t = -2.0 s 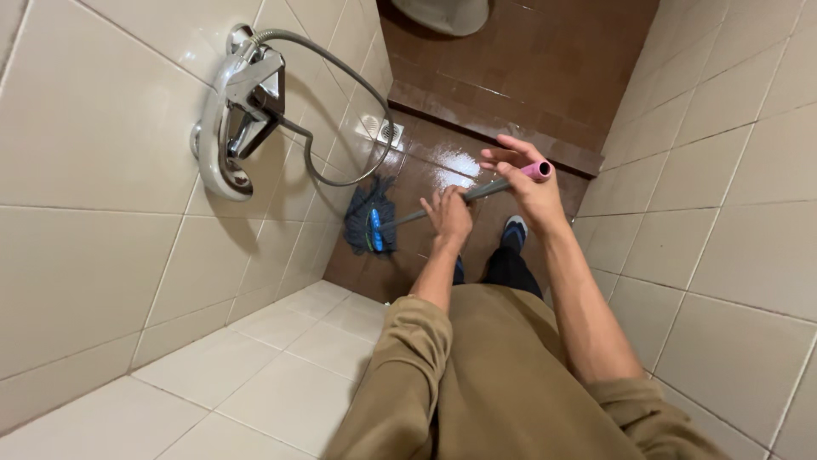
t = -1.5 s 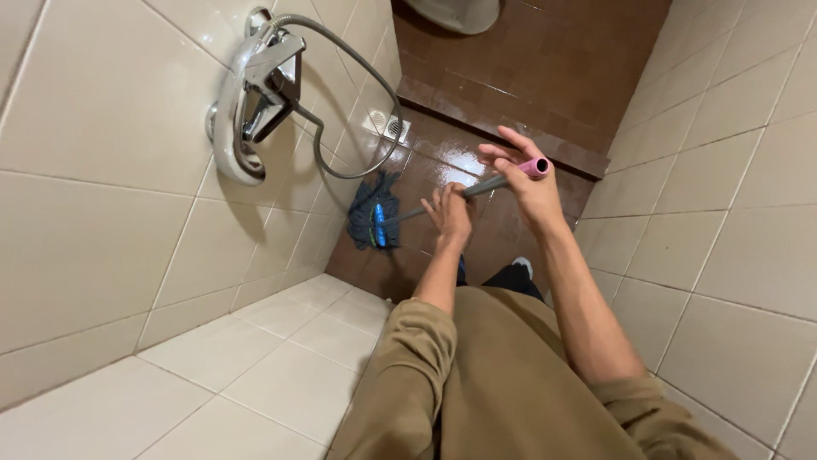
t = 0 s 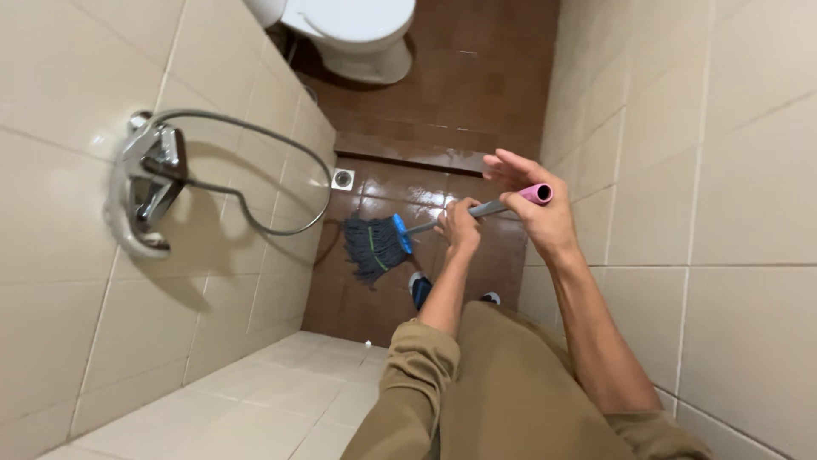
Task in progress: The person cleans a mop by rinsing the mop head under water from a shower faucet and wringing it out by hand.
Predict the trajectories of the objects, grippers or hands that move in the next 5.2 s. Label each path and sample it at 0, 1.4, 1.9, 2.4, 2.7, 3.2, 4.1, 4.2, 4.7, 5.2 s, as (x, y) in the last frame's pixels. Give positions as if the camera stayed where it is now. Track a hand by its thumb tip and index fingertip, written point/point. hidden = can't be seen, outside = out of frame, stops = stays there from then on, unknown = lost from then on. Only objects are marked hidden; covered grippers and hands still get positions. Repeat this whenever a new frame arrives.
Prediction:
blue string mop with grey handle: (401, 234) (552, 232) (541, 232) (486, 231) (423, 226) (338, 233) (293, 243) (293, 242) (285, 243) (284, 244)
left hand: (480, 218)/(479, 205) (606, 233)/(612, 227) (585, 241)/(600, 223) (547, 241)/(566, 228) (494, 240)/(507, 222) (410, 226)/(420, 211) (373, 227)/(378, 215) (370, 226)/(376, 213) (361, 224)/(365, 214) (359, 225)/(364, 216)
right hand: (508, 200)/(499, 152) (678, 207)/(696, 176) (639, 217)/(650, 188) (607, 211)/(627, 174) (537, 204)/(554, 169) (418, 192)/(431, 151) (357, 195)/(370, 154) (354, 195)/(367, 155) (333, 197)/(342, 158) (332, 199)/(343, 160)

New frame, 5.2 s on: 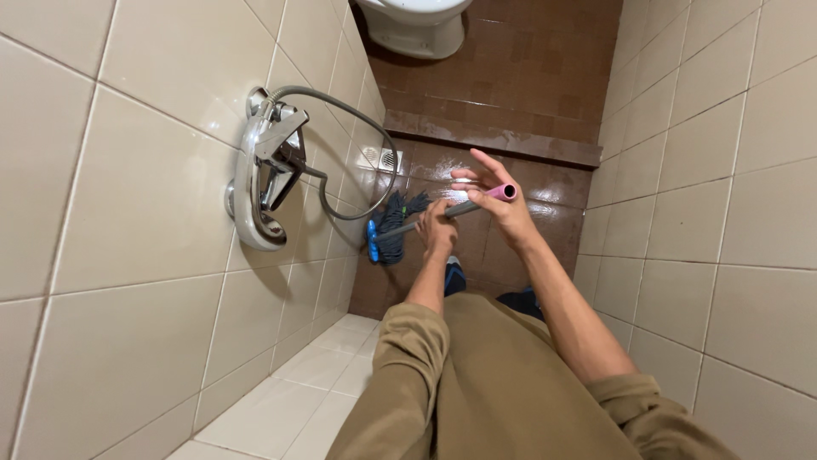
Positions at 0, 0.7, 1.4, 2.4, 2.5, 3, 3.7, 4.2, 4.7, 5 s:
blue string mop with grey handle: (384, 236) (393, 238) (432, 248) (632, 240) (648, 244) (680, 246) (683, 249) (645, 251) (625, 253) (575, 247)
left hand: (448, 216)/(453, 207) (457, 222)/(459, 209) (498, 225)/(491, 207) (674, 220)/(655, 200) (696, 232)/(674, 210) (725, 254)/(702, 233) (718, 247)/(728, 227) (668, 249)/(672, 232) (661, 253)/(679, 234) (626, 250)/(637, 227)
right hand: (469, 195)/(473, 150) (484, 203)/(486, 158) (567, 198)/(563, 155) (764, 219)/(787, 160) (778, 226)/(801, 169) (806, 240)/(815, 202) outside (813, 242)/outside (812, 253)/outside (770, 242)/(816, 179)

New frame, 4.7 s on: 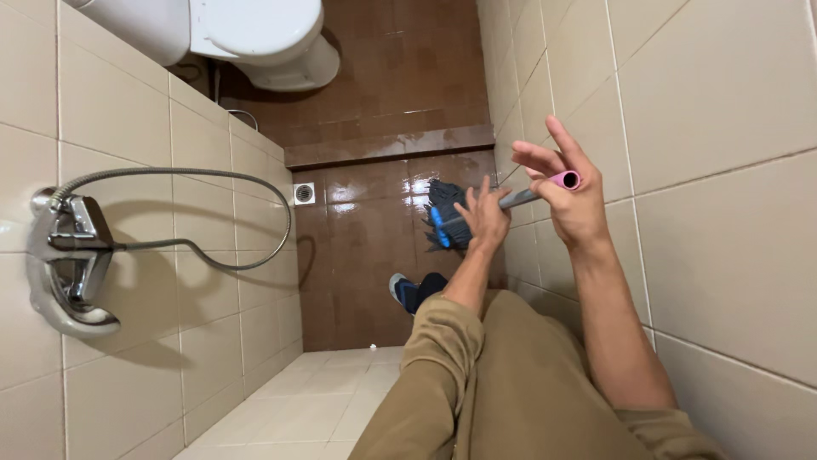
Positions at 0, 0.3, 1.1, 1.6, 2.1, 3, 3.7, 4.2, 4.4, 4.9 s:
blue string mop with grey handle: (446, 224) (408, 231) (285, 275) (259, 296) (259, 301) (272, 299) (323, 261) (402, 220) (421, 215) (437, 215)
left hand: (502, 211)/(510, 189) (477, 217)/(480, 193) (353, 242)/(347, 227) (325, 250)/(311, 240) (325, 254)/(312, 246) (339, 251)/(327, 243) (399, 204)/(398, 192) (460, 189)/(460, 176) (482, 189)/(476, 173) (482, 197)/(482, 177)
right hand: (537, 185)/(552, 118) (512, 184)/(529, 120) (344, 220)/(337, 167) (287, 240)/(268, 194) (281, 246)/(261, 205) (323, 244)/(291, 208) (394, 185)/(362, 122) (455, 172)/(425, 109) (474, 177)/(444, 117) (480, 181)/(459, 137)

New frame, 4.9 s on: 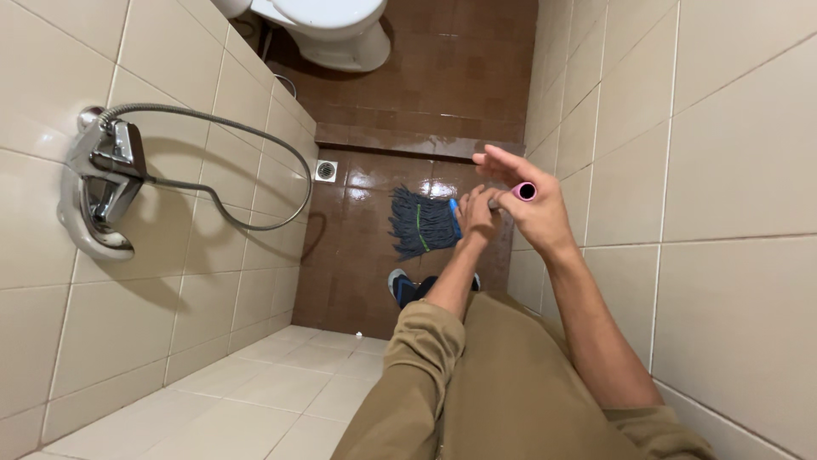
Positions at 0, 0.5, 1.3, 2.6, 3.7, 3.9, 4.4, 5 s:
blue string mop with grey handle: (449, 218) (452, 219) (429, 225) (427, 225) (428, 222) (425, 221) (382, 219) (294, 229)
left hand: (496, 212)/(501, 193) (497, 212)/(503, 195) (487, 210)/(492, 200) (481, 214)/(485, 199) (488, 212)/(497, 196) (489, 209)/(496, 197) (461, 216)/(468, 201) (371, 215)/(378, 202)
right hand: (500, 194)/(489, 147) (506, 200)/(491, 157) (523, 196)/(515, 145) (510, 196)/(499, 148) (524, 188)/(524, 134) (525, 189)/(530, 136) (500, 189)/(503, 135) (378, 188)/(370, 138)

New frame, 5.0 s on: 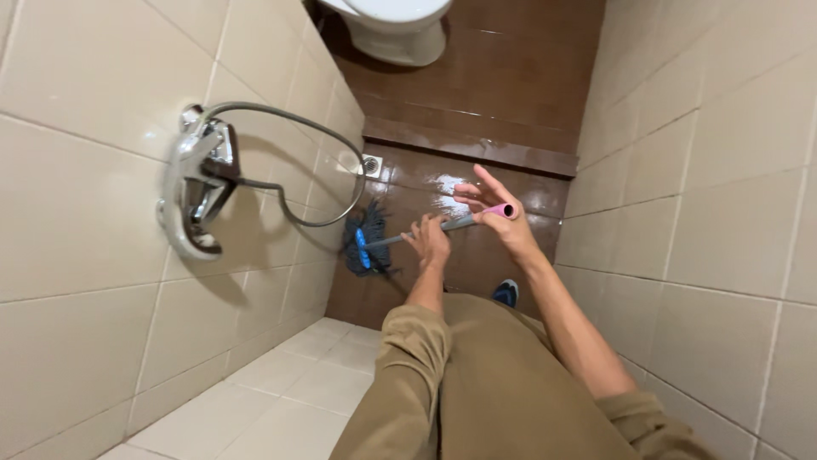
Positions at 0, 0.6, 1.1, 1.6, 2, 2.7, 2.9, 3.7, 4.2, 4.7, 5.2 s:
blue string mop with grey handle: (371, 245) (338, 251) (333, 249) (325, 255) (328, 259) (353, 265) (363, 269) (478, 249) (566, 245) (577, 250) (579, 251)
left hand: (439, 232)/(448, 219) (413, 223)/(417, 211) (406, 226)/(409, 212) (391, 225)/(393, 214) (387, 224)/(391, 217) (414, 233)/(412, 224) (430, 235)/(427, 224) (557, 219)/(560, 211) (613, 245)/(610, 234) (625, 243)/(619, 239) (615, 244)/(619, 227)
right hand: (481, 220)/(477, 166) (427, 206)/(422, 154) (410, 205)/(404, 157) (385, 207)/(380, 150) (382, 208)/(371, 153) (430, 228)/(415, 178) (459, 227)/(443, 180) (642, 235)/(645, 162) (671, 258)/(677, 195) (672, 254)/(679, 208) (687, 245)/(694, 204)

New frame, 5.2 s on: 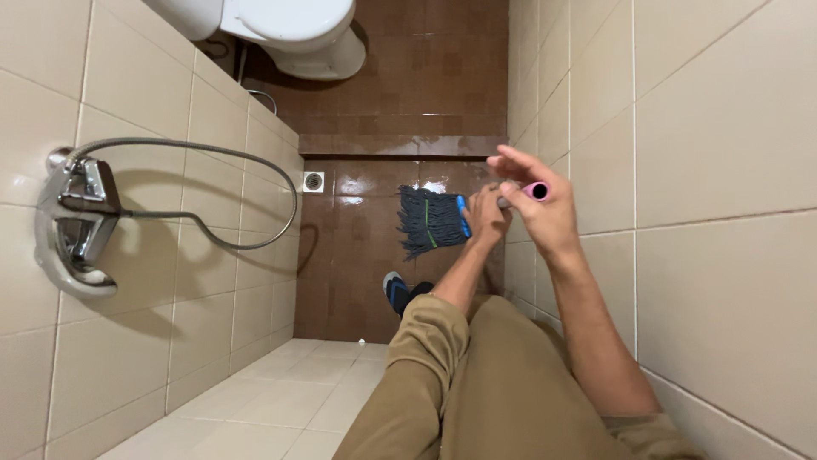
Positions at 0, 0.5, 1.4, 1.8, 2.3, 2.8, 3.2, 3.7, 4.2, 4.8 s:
blue string mop with grey handle: (456, 216) (435, 220) (396, 232) (358, 238) (304, 246) (272, 252) (262, 258) (251, 264) (252, 268) (252, 273)
left hand: (507, 205)/(508, 188) (494, 211)/(502, 199) (473, 218)/(482, 203) (445, 229)/(451, 215) (386, 230)/(391, 216) (354, 222)/(360, 216) (349, 233)/(355, 219) (339, 239)/(342, 225) stops
right hand: (506, 187)/(502, 148) (515, 180)/(515, 145) (507, 181)/(515, 138) (472, 195)/(477, 155) (389, 200)/(388, 166) (342, 202)/(340, 168) (331, 203)/(330, 168) (311, 211)/(311, 178) (301, 215)/(299, 182) (301, 219)/(298, 186)

